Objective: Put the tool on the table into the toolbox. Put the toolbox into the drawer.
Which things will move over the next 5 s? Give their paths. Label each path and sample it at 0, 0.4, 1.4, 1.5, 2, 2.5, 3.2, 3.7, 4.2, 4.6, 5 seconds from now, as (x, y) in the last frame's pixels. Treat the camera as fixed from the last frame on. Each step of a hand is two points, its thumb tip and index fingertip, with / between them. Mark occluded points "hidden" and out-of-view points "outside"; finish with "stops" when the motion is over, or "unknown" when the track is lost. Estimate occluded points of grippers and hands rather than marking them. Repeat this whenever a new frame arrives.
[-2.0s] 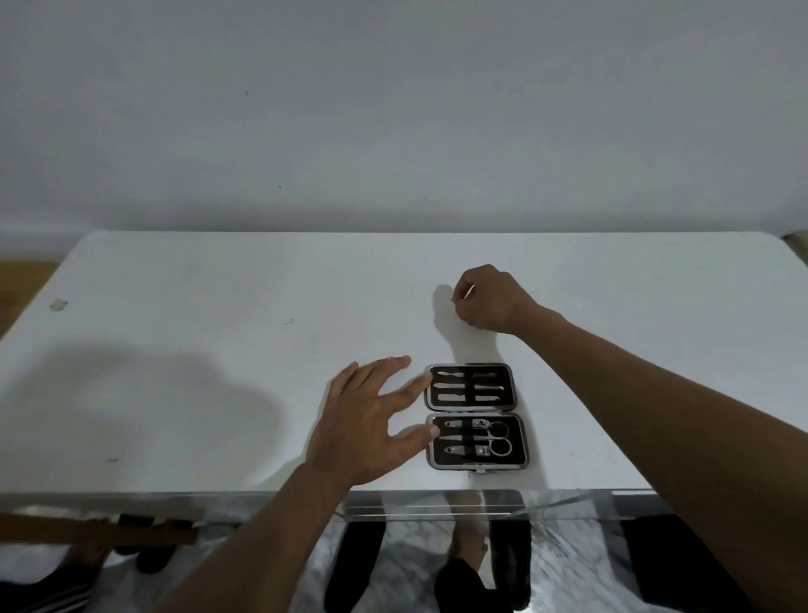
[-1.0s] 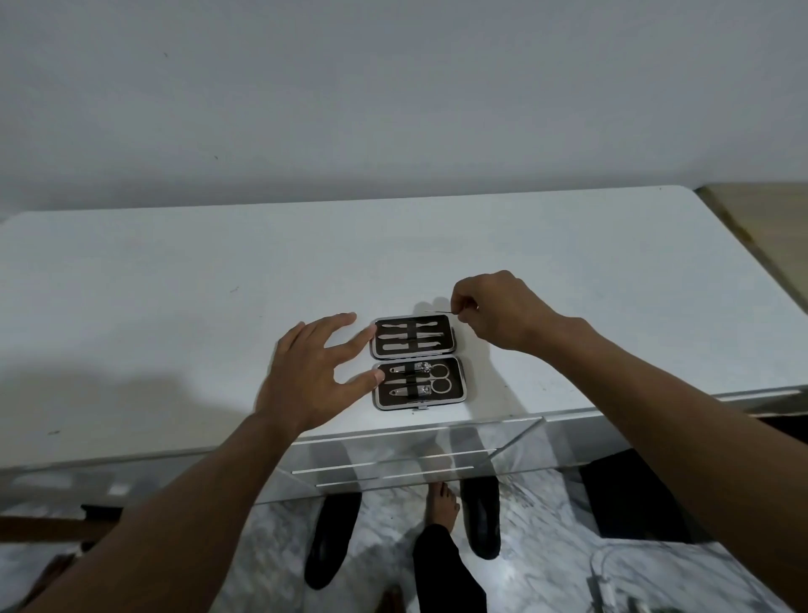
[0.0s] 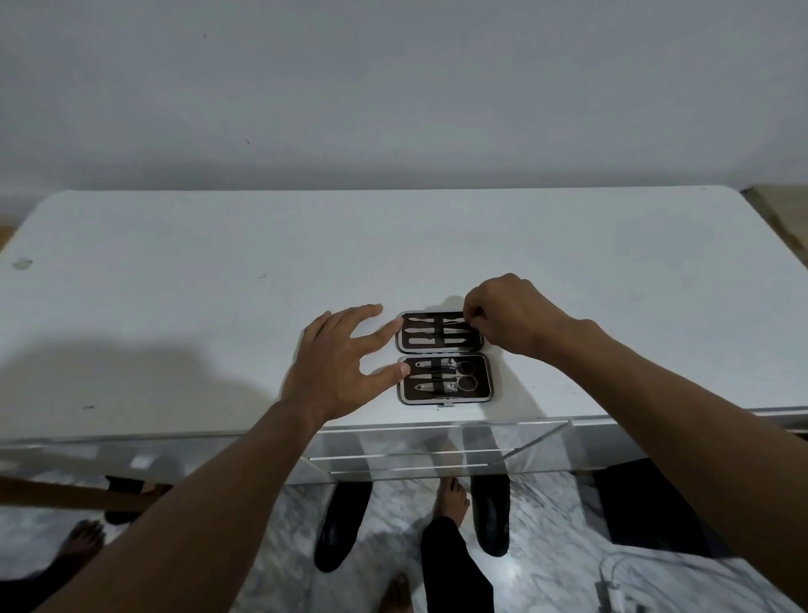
thin metal manicure tool: (458, 320) (453, 319) (440, 321) (440, 321) (454, 317) (454, 317) (454, 317) hidden hidden hidden hidden
left hand: (403, 361)/(397, 320) (402, 359)/(397, 317) (403, 359)/(397, 319) (403, 358)/(397, 317) (404, 360)/(396, 315) (400, 354)/(393, 322) (392, 355)/(401, 338) (393, 345)/(399, 310) (410, 352)/(412, 352) (402, 380)/(400, 353) (404, 372)/(404, 357)
right hand: (482, 312)/(469, 319) (483, 312)/(464, 317) (464, 314)/(444, 318) (462, 315)/(445, 319) (482, 328)/(474, 314) (484, 374)/(478, 337) (488, 366)/(477, 314) (480, 354)/(482, 317) (483, 348)/(482, 348) (480, 377)/(478, 354) (482, 369)/(474, 358)

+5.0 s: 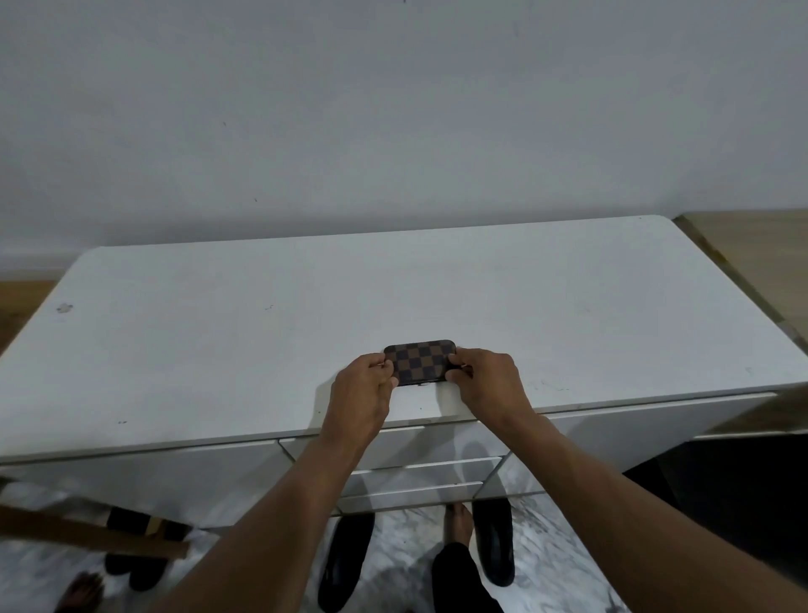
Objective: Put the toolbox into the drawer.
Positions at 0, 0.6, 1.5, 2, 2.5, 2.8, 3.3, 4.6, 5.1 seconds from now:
brown checkered manicure case (toolbox): (420, 361) (422, 363) (422, 363) (422, 363) (422, 363) (422, 363) (415, 363) (436, 495) (424, 480)
white drawer: (410, 444) (410, 444) (417, 488) (423, 559) (425, 593) (411, 587) stops
left hand: (390, 377)/(390, 365) (401, 437)/(406, 424) (394, 502)/(373, 472) outside/(372, 565) outside/(375, 606) (381, 562)/(356, 502) (368, 400)/(355, 367) (373, 408)/(356, 373) (370, 407)/(356, 374)
right hand: (455, 371)/(449, 362) (454, 451)/(453, 436) (463, 494)/(468, 482) (484, 607)/(489, 553) outside (478, 550)/(486, 525) (424, 383)/(424, 359) (435, 523)/(442, 473) (429, 501)/(428, 462)

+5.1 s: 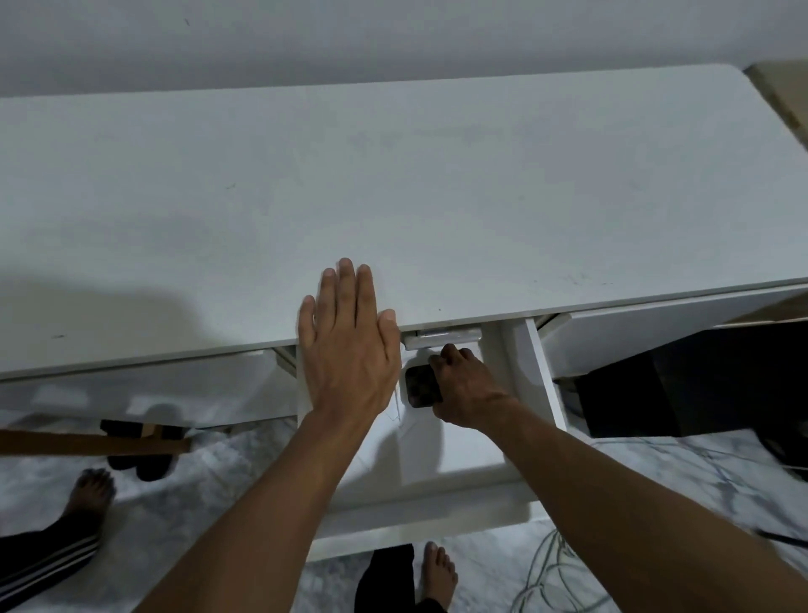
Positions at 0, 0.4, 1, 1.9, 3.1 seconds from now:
brown checkered manicure case (toolbox): (434, 384) (432, 382) (448, 410) (478, 486) hidden
white drawer: (427, 493) (427, 493) (427, 493) (446, 500) (425, 365)
left hand: (379, 310)/(356, 272) (381, 311)/(357, 273) (388, 337)/(362, 295) outside/(396, 557) (396, 411)/(372, 365)
right hand: (440, 405)/(437, 365) (436, 402)/(433, 358) (467, 418)/(471, 384) (526, 602)/(538, 517) (482, 399)/(494, 335)

